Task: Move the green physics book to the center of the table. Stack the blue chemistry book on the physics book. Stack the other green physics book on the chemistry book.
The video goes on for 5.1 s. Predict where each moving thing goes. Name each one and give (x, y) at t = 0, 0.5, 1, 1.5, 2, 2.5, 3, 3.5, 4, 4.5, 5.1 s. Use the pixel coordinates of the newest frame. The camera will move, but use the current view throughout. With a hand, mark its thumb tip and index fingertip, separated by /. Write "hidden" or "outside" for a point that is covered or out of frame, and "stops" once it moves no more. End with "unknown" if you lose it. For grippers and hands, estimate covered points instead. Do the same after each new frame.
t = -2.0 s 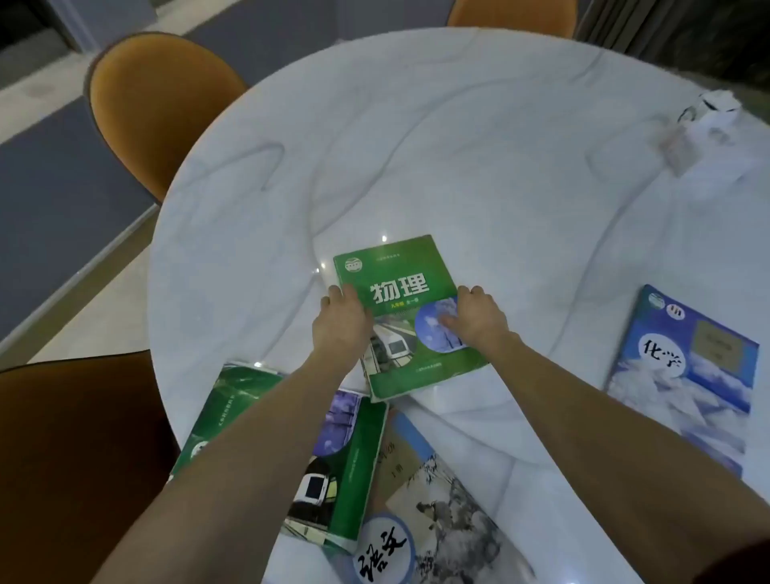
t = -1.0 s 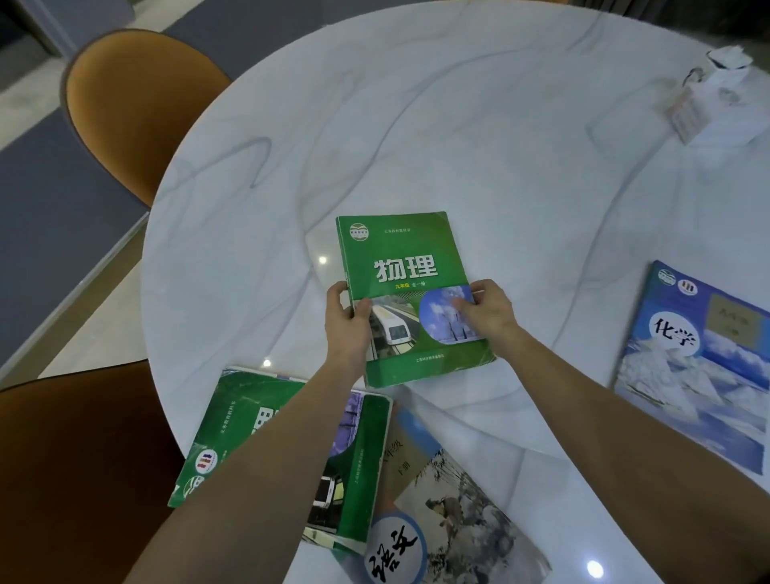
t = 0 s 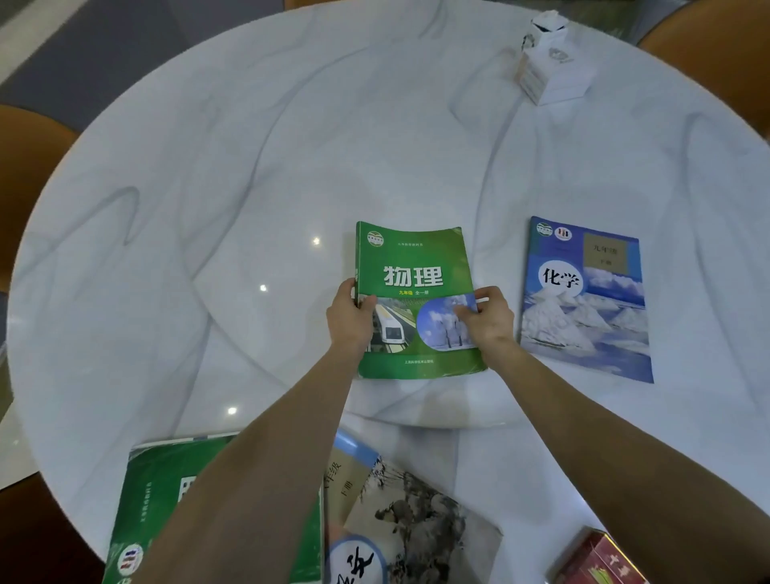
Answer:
blue chemistry textbook: (587, 297) (587, 297) (587, 297) (587, 297) (589, 296) (587, 279) (469, 265) (416, 296) (416, 301) (414, 290) (414, 290)
left hand: (369, 298)/(360, 282) (378, 295)/(373, 290) (458, 282)/(454, 267) (531, 289)/(522, 272) (543, 289)/(527, 288) (534, 284)/(533, 261) (417, 278)/(413, 257) (365, 311)/(364, 298) (362, 321)/(351, 318) (332, 336)/(328, 335) (208, 435)/(203, 434)
right hand: (459, 306)/(473, 299) (473, 299)/(478, 294) (547, 298)/(550, 283) (618, 304)/(629, 289) (621, 318)/(642, 317) (636, 304)/(644, 298) (527, 283)/(533, 272) (473, 313)/(473, 306) (468, 314)/(468, 319) (441, 303)/(443, 290) (290, 390)/(291, 379)

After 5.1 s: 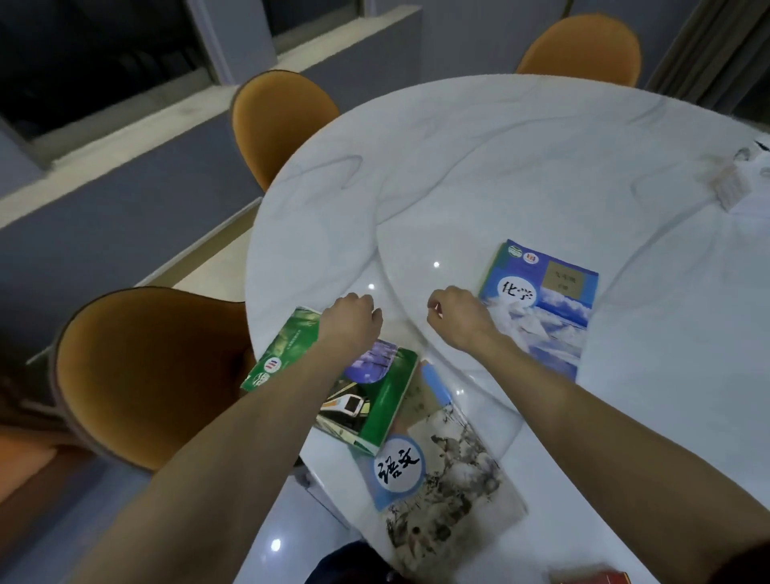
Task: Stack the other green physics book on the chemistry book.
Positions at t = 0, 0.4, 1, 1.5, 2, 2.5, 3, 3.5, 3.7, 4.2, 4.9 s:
dark green physics textbook: (334, 378) (334, 378) (337, 378) (339, 373) (352, 332) (470, 297) (540, 303) (541, 313) (538, 313) (534, 312) (542, 300)
left hand: (370, 306)/(361, 308) (305, 357)/(298, 365) (300, 399)/(300, 413) (311, 397)/(284, 380) (312, 343)/(298, 317) (424, 285)/(427, 261) (504, 280)/(507, 263) (512, 287)/(508, 280) (508, 287)/(492, 286) (502, 286)/(486, 285) (440, 332)/(437, 326)
right hand: (431, 307)/(430, 306) (364, 326)/(366, 316) (359, 341)/(369, 329) (361, 344)/(370, 333) (395, 318)/(397, 308) (520, 309)/(525, 299) (589, 324)/(590, 320) (593, 332)/(590, 331) (589, 332)/(585, 332) (585, 329)/(586, 331) (504, 351)/(501, 347)

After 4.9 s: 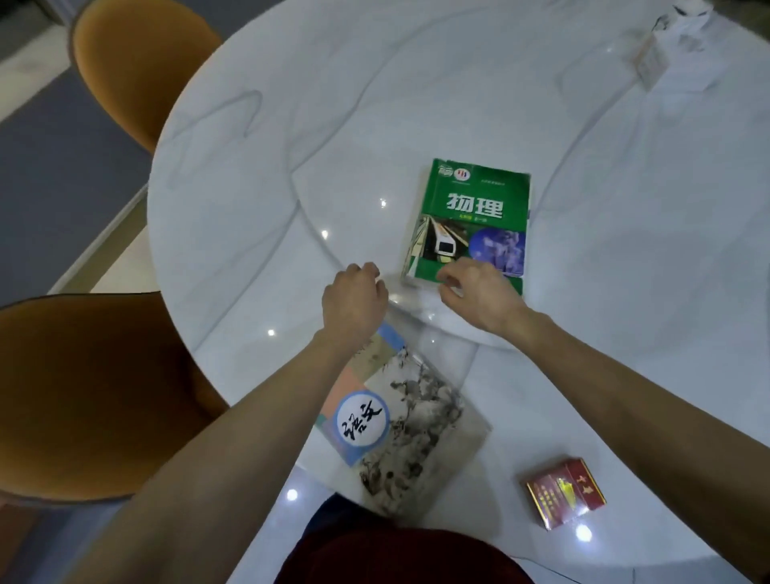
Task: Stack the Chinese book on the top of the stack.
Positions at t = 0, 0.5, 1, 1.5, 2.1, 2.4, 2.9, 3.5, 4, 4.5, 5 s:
Chinese textbook with ink painting cover: (395, 418) (395, 418) (390, 410) (391, 411) (392, 340) (436, 272) (478, 225) (476, 227) stops
left hand: (375, 278)/(372, 272) (333, 385)/(329, 372) (327, 411)/(319, 411) (344, 421)/(318, 389) (338, 324)/(329, 296) (385, 249)/(382, 225) (437, 198)/(434, 182) (429, 209)/(429, 203) (429, 210)/(426, 200) (449, 211)/(447, 199) (519, 302)/(525, 280)
right hand: (442, 284)/(440, 280) (415, 365)/(420, 352) (413, 377)/(425, 354) (415, 376)/(426, 357) (449, 315)/(454, 306) (493, 263)/(491, 254) (526, 219)/(531, 223) (527, 222)/(527, 233) (528, 226)/(527, 236) (537, 236)/(535, 251) (579, 315)/(581, 312)

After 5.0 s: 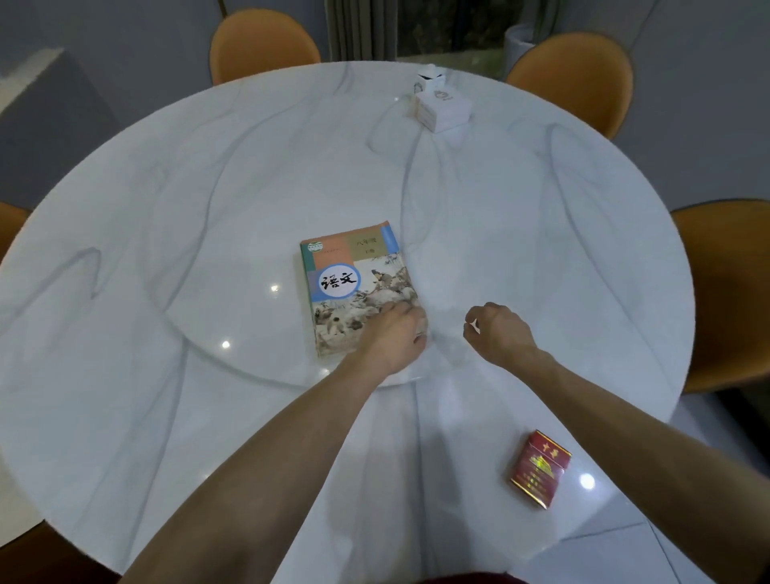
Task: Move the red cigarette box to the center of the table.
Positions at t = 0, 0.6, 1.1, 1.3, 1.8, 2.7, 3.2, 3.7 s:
red cigarette box: (540, 468) (540, 468) (529, 462) (526, 452) (538, 373) (589, 271) (576, 265) (572, 271)
left hand: (421, 332)/(417, 311) (529, 480)/(553, 429) (522, 488)/(541, 438) (524, 481)/(535, 426) (547, 406)/(544, 343) (612, 283)/(600, 242) (601, 275)/(582, 246) (594, 278)/(580, 253)
right hand: (469, 318)/(469, 315) (578, 451)/(578, 448) (551, 471)/(552, 466) (552, 461)/(548, 449) (565, 382)/(563, 368) (620, 261)/(615, 256) (609, 254)/(599, 252) (602, 260)/(592, 259)

